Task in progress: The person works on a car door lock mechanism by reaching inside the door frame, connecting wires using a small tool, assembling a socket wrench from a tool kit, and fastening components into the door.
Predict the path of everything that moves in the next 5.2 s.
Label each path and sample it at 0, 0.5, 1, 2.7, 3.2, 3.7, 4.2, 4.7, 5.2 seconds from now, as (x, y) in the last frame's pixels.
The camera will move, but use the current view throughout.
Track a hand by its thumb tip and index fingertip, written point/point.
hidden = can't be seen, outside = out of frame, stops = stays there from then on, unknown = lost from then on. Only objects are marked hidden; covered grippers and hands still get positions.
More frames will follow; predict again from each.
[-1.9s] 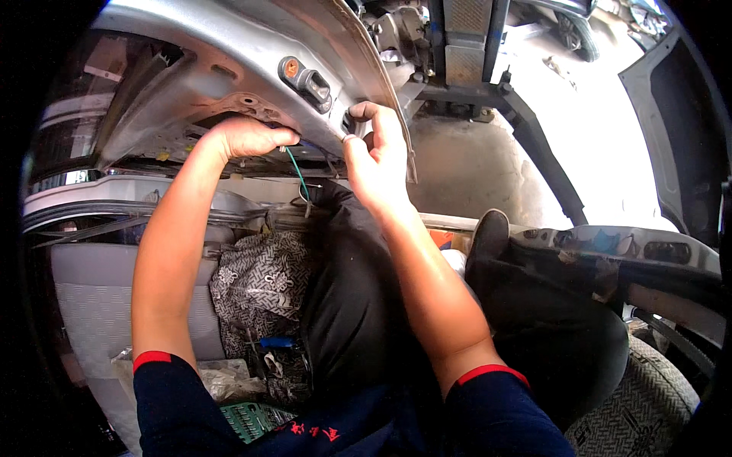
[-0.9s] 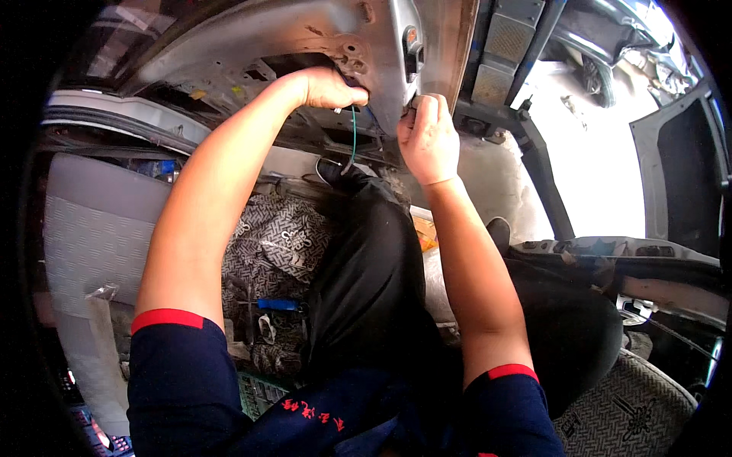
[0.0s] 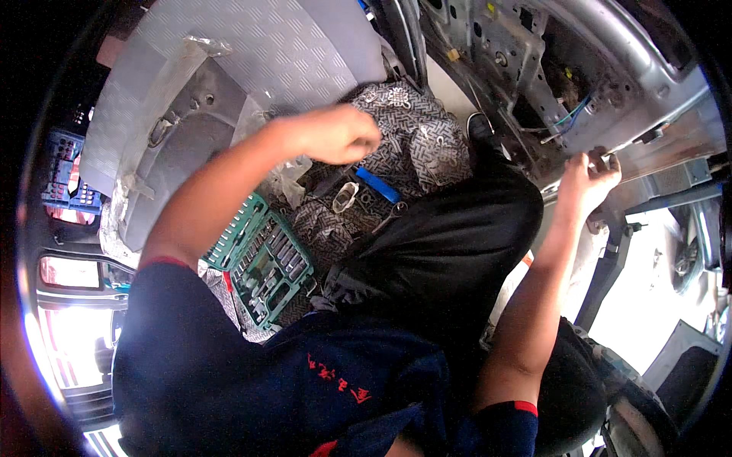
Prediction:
silver car door: (583, 86) (583, 86) (583, 86) (567, 139) (570, 150) (565, 147) (570, 146) (558, 142) (565, 143)
blue-handled pry tool: (373, 183) (382, 188) (381, 153) (571, 208) (573, 205) (572, 201) (569, 196) (554, 172) (564, 183)
left hand: (367, 149)/(371, 147) (371, 192)/(381, 175) (377, 166)/(379, 148) (616, 157)/(615, 152) (623, 172)/(628, 181) (616, 163)/(616, 163) (613, 159)/(614, 158) (608, 156)/(608, 149) (606, 155)/(605, 149)
right hand: (583, 153)/(606, 153) (552, 137)/(566, 126) (548, 132)/(549, 124) (579, 201)/(563, 196) (580, 200)/(565, 194) (577, 197)/(563, 193) (576, 188)/(559, 186) (559, 174)/(546, 168) (568, 182)/(556, 180)

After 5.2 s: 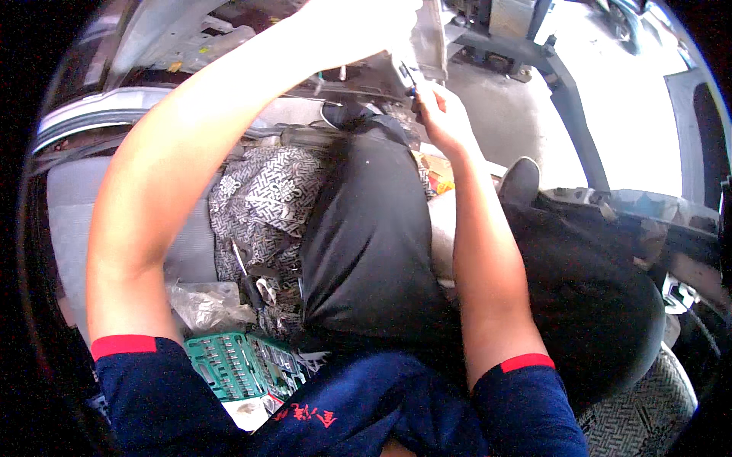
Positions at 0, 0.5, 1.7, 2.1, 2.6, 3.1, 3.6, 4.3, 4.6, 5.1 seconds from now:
silver car door: (355, 66) (358, 60) (300, 26) (300, 26) (300, 26) (321, 23) (319, 9) (325, 9) (326, 11) (331, 8)
blue-handled pry tool: (414, 89) (408, 82) (423, 117) (420, 100) (438, 95) (455, 83) (443, 71) (452, 71) (451, 74) (464, 94)
left hand: (396, 26)/(391, 23) (390, 31)/(387, 27) (263, 304)/(261, 304) (268, 300)/(271, 298) (225, 238)/(226, 237) (262, 38)/(256, 11) (280, 44)/(276, 30) (260, 40)/(264, 28) (257, 40)/(258, 29) (269, 34)/(261, 31)
right hand: (417, 84)/(409, 93) (411, 79)/(404, 86) (424, 93)/(423, 104) (417, 73)/(417, 87) (439, 64)/(439, 66) (437, 85)/(446, 65) (449, 87)/(435, 55) (458, 84)/(444, 57) (460, 87)/(446, 62) (463, 99)/(454, 90)

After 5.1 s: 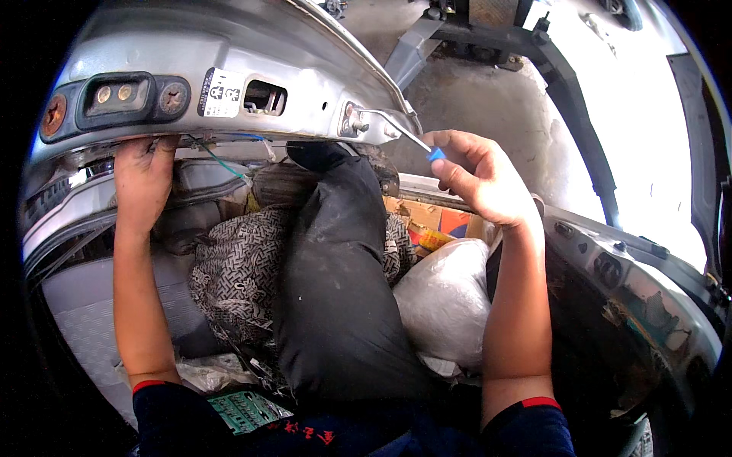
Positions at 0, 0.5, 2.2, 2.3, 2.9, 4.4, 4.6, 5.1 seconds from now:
silver car door: (217, 89) (215, 90) (214, 88) (214, 87) (219, 86) (258, 108) (281, 117) (217, 55)
blue-handled pry tool: (435, 154) (436, 149) (402, 160) (404, 158) (413, 152) (437, 173) (445, 181) (452, 192)
left hand: (174, 128)/(170, 121) (171, 134)/(171, 123) (188, 113)/(182, 101) (187, 113)/(182, 101) (182, 122)/(179, 114) (198, 111)/(200, 95) (198, 113)/(207, 96) (186, 113)/(180, 82)
right hand: (433, 166)/(422, 146) (436, 160)/(423, 143) (398, 180)/(385, 148) (400, 179)/(387, 149) (413, 168)/(400, 143) (431, 186)/(422, 168) (438, 191)/(431, 174) (442, 226)/(440, 208)

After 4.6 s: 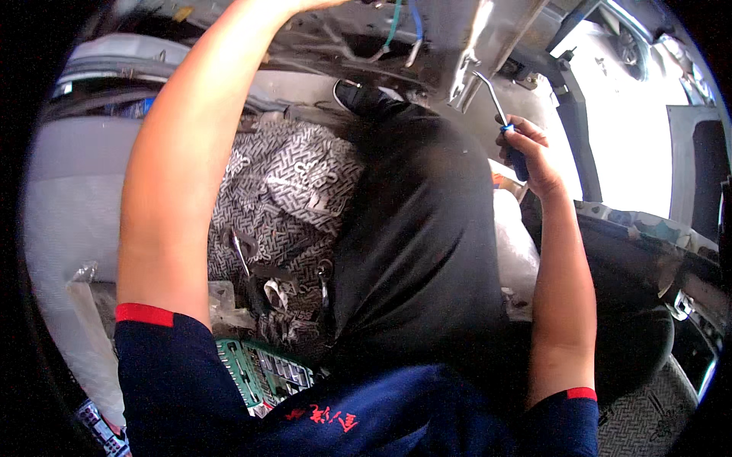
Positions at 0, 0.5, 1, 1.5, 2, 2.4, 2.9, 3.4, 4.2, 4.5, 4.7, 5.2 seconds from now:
silver car door: (412, 29) outside stops
blue-handled pry tool: (507, 130) (504, 145) (501, 157) (499, 168) (488, 165) (487, 164) (490, 167) (510, 97) (304, 211) stops
ratchet wrench: (325, 286) (325, 286) (325, 286) (325, 286) (325, 286) (325, 286) (325, 286) (325, 286) (323, 292) (308, 334) (293, 370) (273, 385)
green and blue wires: (400, 25) (400, 25) (400, 25) (400, 25) (397, 16) outside (384, 9) (393, 8) stops
left hand: outside outside outside outside outside outside outside outside (200, 336)/(196, 318) (255, 334)/(254, 315) (312, 360)/(301, 344) (293, 383)/(283, 370)
right hand: (507, 132)/(498, 122) (501, 164)/(495, 154) (480, 156)/(477, 151) (498, 167)/(493, 163) (489, 166)/(484, 169) (488, 165)/(482, 168) (490, 165)/(485, 168) (488, 115)/(494, 90) (327, 263)/(318, 254) (306, 302)/(306, 291) (273, 353)/(281, 336) (245, 337)/(265, 337)

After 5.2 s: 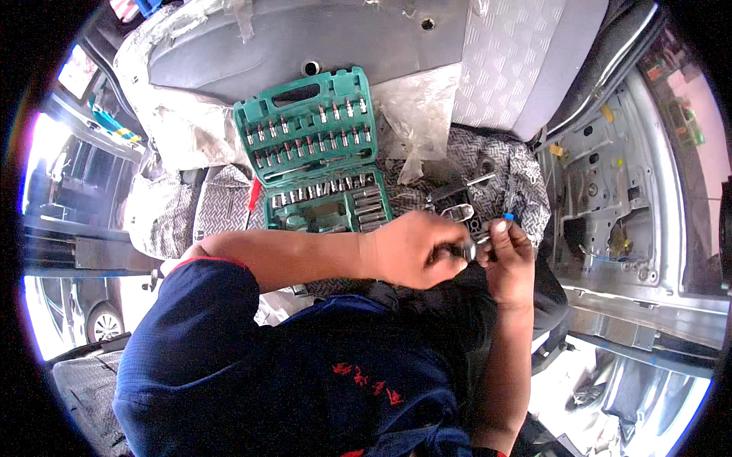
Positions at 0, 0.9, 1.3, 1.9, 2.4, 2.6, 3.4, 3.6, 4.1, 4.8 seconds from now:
ratchet wrench: (457, 249) (282, 116) (286, 107) (287, 110) (290, 109) (288, 110) (343, 195) (341, 196) (338, 196) (316, 227)
left hand: (457, 265)/(456, 250) (303, 115)/(296, 122) (301, 111)/(292, 118) (306, 113)/(293, 119) (307, 110)/(286, 114) (306, 106)/(288, 115) (351, 211)/(341, 196) (345, 210)/(339, 195) (346, 210)/(344, 194) (356, 208)/(343, 211)
right hand: (498, 221)/(484, 231) (558, 268)/(553, 255) (585, 273)/(582, 262) (598, 282)/(595, 268) (598, 285)/(595, 272) (596, 285)/(594, 272) (592, 286)/(589, 273) stops

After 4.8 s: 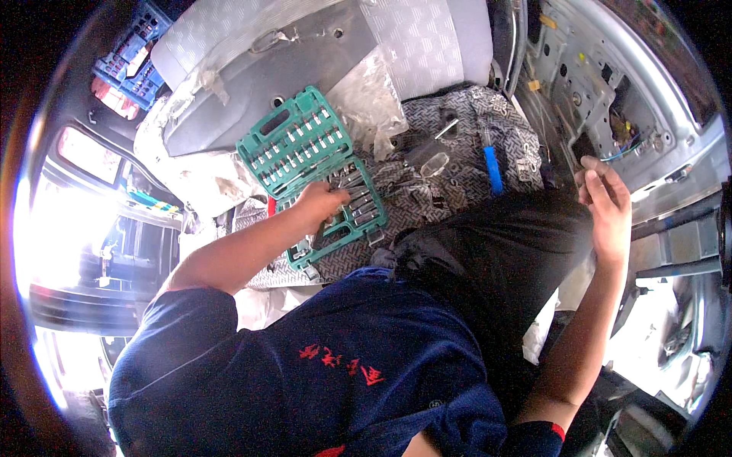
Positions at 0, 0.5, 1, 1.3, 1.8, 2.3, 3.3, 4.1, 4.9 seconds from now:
ratchet wrench: (324, 223) (328, 215) (474, 172) (571, 156) (607, 185) (604, 182) (587, 174) (571, 210) (570, 213)
chrome deep socket: (352, 193) (356, 194) (500, 145) (593, 133) (603, 128) (601, 159) (595, 155) (579, 196) (577, 198)
left hand: (350, 195)/(343, 203) (354, 199)/(341, 203) (486, 157)/(494, 162) (580, 136)/(588, 144) (595, 119)/(600, 122) (609, 141)/(612, 154) (591, 148)/(598, 160) (578, 198)/(570, 200) (576, 200)/(570, 196)
right hand: (590, 172)/(583, 162) (588, 173)/(580, 163) (516, 204)/(523, 160) (552, 176)/(582, 140) (606, 179)/(600, 165) (608, 183)/(607, 184) (591, 201)/(585, 201) (574, 221)/(576, 216) (567, 225)/(570, 221)

